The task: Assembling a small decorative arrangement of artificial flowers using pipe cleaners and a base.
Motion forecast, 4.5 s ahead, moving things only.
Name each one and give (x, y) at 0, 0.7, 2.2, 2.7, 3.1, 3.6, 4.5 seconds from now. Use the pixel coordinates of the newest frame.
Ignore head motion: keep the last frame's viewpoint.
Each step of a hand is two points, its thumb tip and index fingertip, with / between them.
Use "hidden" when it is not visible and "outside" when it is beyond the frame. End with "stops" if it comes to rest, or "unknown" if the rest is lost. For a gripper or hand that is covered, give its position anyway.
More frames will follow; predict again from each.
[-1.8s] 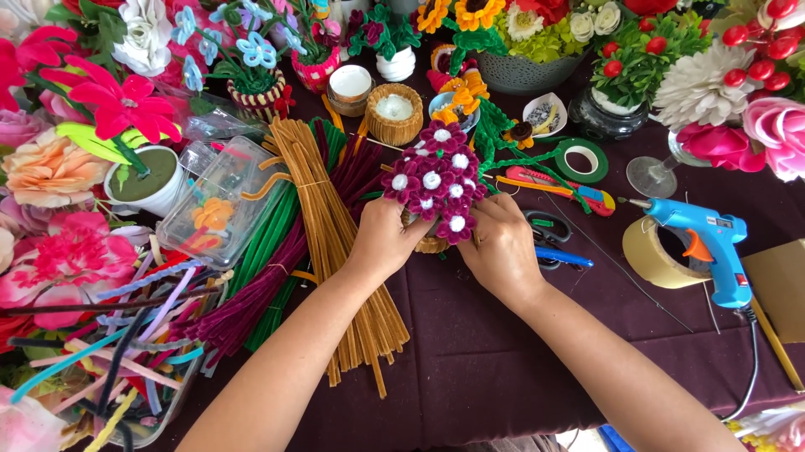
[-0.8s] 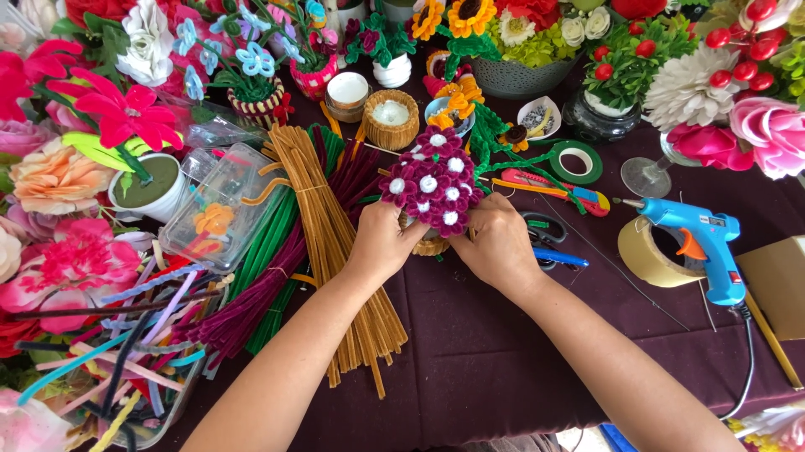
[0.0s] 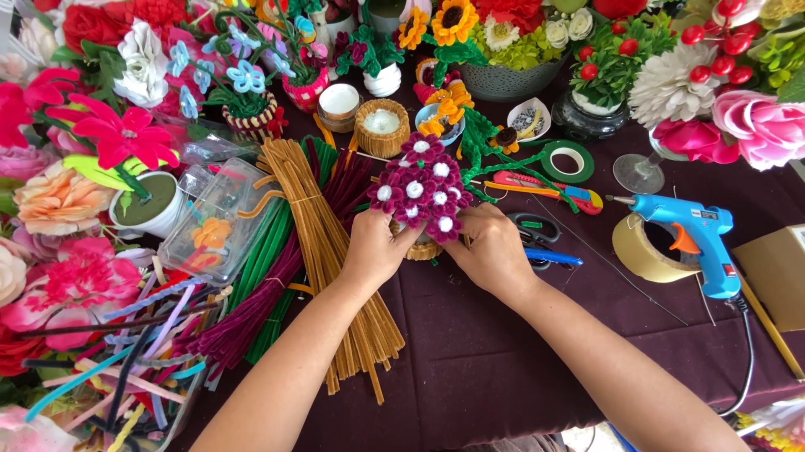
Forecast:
woven pot of purple pipe-cleaner flowers: (419, 203) (420, 204) (420, 205) (420, 207) (421, 207) (403, 198) (370, 177)
left hand: (426, 218)/(415, 229) (423, 222)/(422, 220) (419, 226)/(419, 220) (417, 223)/(417, 218) (419, 222)/(416, 216) (404, 213)/(404, 213) (386, 188)/(382, 185)
right hand: (438, 232)/(447, 239) (449, 211)/(451, 186) (450, 228)/(443, 223) (447, 235)/(435, 225) (454, 242)/(444, 229) (507, 189)/(510, 192) (441, 155)/(434, 160)

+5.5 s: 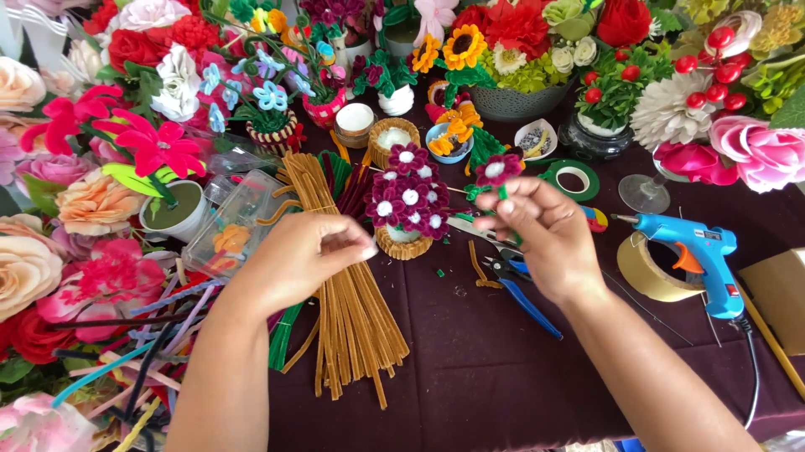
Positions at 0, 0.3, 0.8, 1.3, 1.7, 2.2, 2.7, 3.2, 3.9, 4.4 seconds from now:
single purple flower with green stem: (498, 175) (443, 223) (441, 246) (376, 223) (351, 209) (347, 238) (381, 258) (387, 263) stops
blue-handled cutting pliers: (518, 284) (518, 284) (518, 284) (518, 284) (518, 284) (536, 250) (482, 275) (483, 274) (487, 279) (482, 275)
left hand: (368, 255)/(376, 252) (453, 242)/(454, 221) (454, 258)/(456, 255) (403, 227)/(407, 226) (385, 215)/(377, 208) (391, 230)/(374, 225) (421, 250)/(404, 254) (425, 255)/(410, 255) (433, 259)/(418, 263) (427, 257)/(412, 257)
right hand: (504, 203)/(503, 191) (457, 248)/(445, 249) (450, 256)/(441, 261) (437, 275)/(426, 283) (510, 310)/(527, 252) (538, 274)/(527, 236) (474, 291)/(457, 272) (476, 285)/(458, 279) (477, 285)/(471, 306) (480, 283)/(456, 282)

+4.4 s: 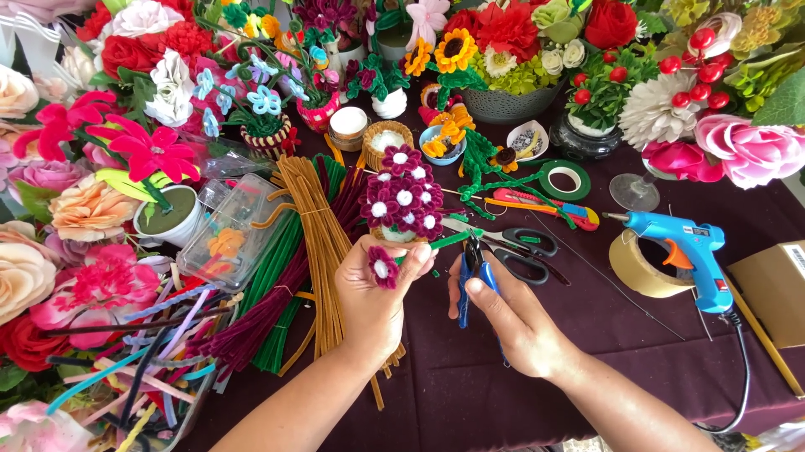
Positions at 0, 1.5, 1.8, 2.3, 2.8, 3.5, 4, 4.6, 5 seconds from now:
single purple flower with green stem: (384, 266) (489, 241) (484, 244) (469, 249) (464, 235) (440, 230) (434, 232) (431, 234) (430, 238)
blue-handled cutting pliers: (475, 274) (531, 258) stops
left hand: (421, 256)/(406, 257) (412, 302)/(406, 287) (409, 268)/(391, 187) (412, 220)/(410, 197) (418, 218)/(412, 200) (419, 213)/(412, 204) (416, 211)/(412, 208) (415, 218)/(410, 218) (414, 221)/(410, 220)
right hand: (473, 281)/(450, 281) (475, 278)/(472, 271) (452, 275)/(450, 267) (438, 260)/(432, 253) (432, 248)/(428, 241) (414, 232)/(421, 230) (415, 236)/(426, 238) (421, 238)/(432, 244) (422, 240)/(431, 243)

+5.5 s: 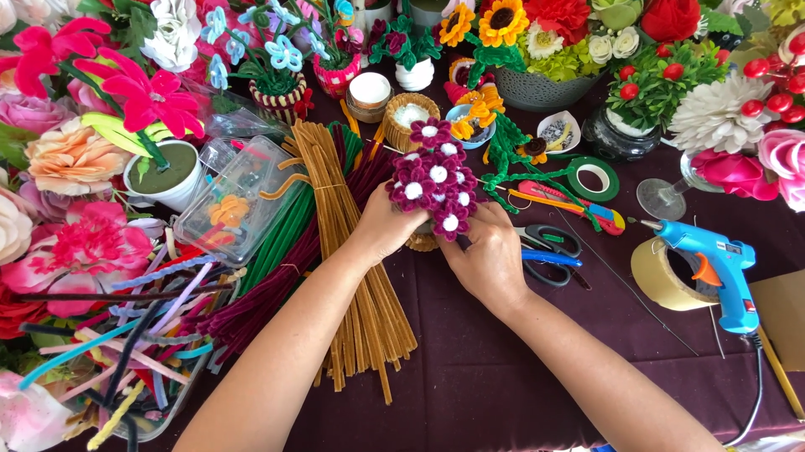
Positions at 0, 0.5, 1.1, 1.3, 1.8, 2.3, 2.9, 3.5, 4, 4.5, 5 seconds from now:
woven pot of purple pipe-cleaner flowers: (431, 187) (430, 185) (433, 186) (433, 186) (434, 186) (435, 187) (435, 189) (440, 194) (438, 196) (444, 202) (447, 200)
single purple flower with green stem: (450, 222) (448, 220) (451, 220) (449, 220) (448, 221) (448, 222) (447, 224) (459, 227) (458, 229) (462, 235) (480, 223)
left hand: (436, 208)/(436, 204) (447, 197)/(443, 195) (443, 202)/(442, 197) (440, 204)/(440, 197) (440, 201)/(439, 201) (442, 199)/(442, 200) (442, 200)/(441, 195) (451, 208)/(447, 188) (442, 222)/(440, 191) (429, 254)/(432, 185) (451, 272)/(441, 189)
right hand: (441, 226)/(451, 231) (441, 227)/(452, 232) (441, 230)/(456, 234) (441, 229)/(454, 233) (438, 229)/(456, 235) (438, 232)/(455, 238) (440, 241)/(458, 245) (456, 226)/(452, 233) (452, 273)/(463, 223) (494, 273)/(499, 252) (456, 273)/(476, 237)

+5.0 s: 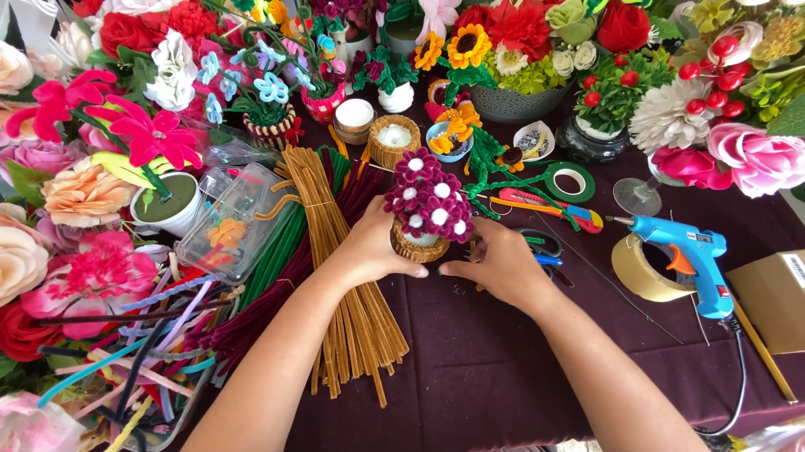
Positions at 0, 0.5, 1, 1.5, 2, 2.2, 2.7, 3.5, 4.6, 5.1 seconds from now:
woven pot of purple pipe-cleaner flowers: (425, 210) (430, 216) (522, 114) (447, 150) stops
magenta pipe cleaner: hidden hidden hidden hidden hidden hidden hidden hidden (384, 216) (362, 198)
left hand: (435, 276)/(422, 200) (408, 268)/(414, 208) (363, 216)/(379, 201) (395, 248)/(403, 229) (354, 207)/(373, 196) (331, 202)/(345, 188) (390, 294)/(373, 262) (395, 291)/(369, 256) (387, 215)/(390, 205) (385, 214)/(392, 199)
right hand: (441, 277)/(459, 243) (413, 273)/(443, 221) (478, 178)/(519, 124) (427, 206)/(468, 171) (441, 216)/(473, 174) (470, 221)/(469, 220) (366, 208)/(365, 205) unknown

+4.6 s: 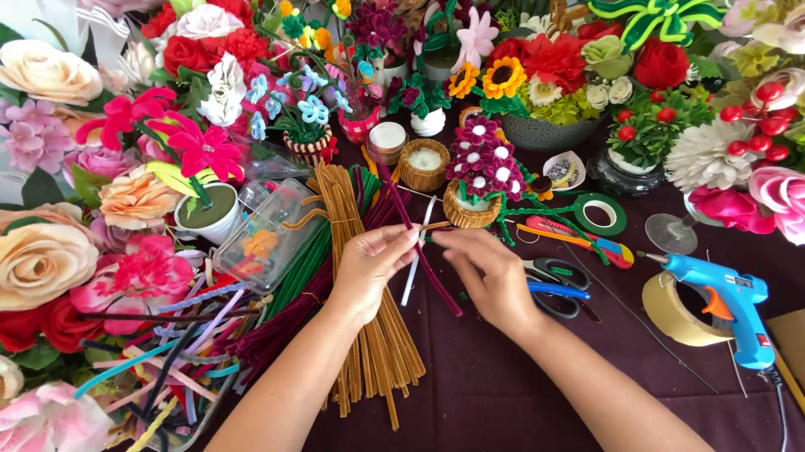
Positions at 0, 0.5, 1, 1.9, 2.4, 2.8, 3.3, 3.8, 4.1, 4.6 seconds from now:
magenta pipe cleaner: (413, 236) (393, 217) (397, 211) (392, 213) (383, 209) (385, 206) (437, 253) (441, 252) (438, 250) (409, 308)
left hand: (415, 235)/(419, 225) (414, 235)/(421, 220) (405, 229)/(424, 215) (408, 228)/(419, 218) (402, 225)/(413, 215) (405, 226)/(418, 218) (438, 265)/(451, 264) (441, 263)/(452, 256) (440, 260)/(451, 253) (426, 295)/(437, 294)
right hand: (446, 252)/(432, 239) (413, 295)/(406, 291) (424, 272)/(421, 272) (426, 268)/(426, 277) (429, 268)/(423, 271) (427, 270)/(423, 276) (470, 238)/(445, 229) (451, 257)/(446, 248) (445, 259)/(444, 242) (450, 270)/(443, 278)

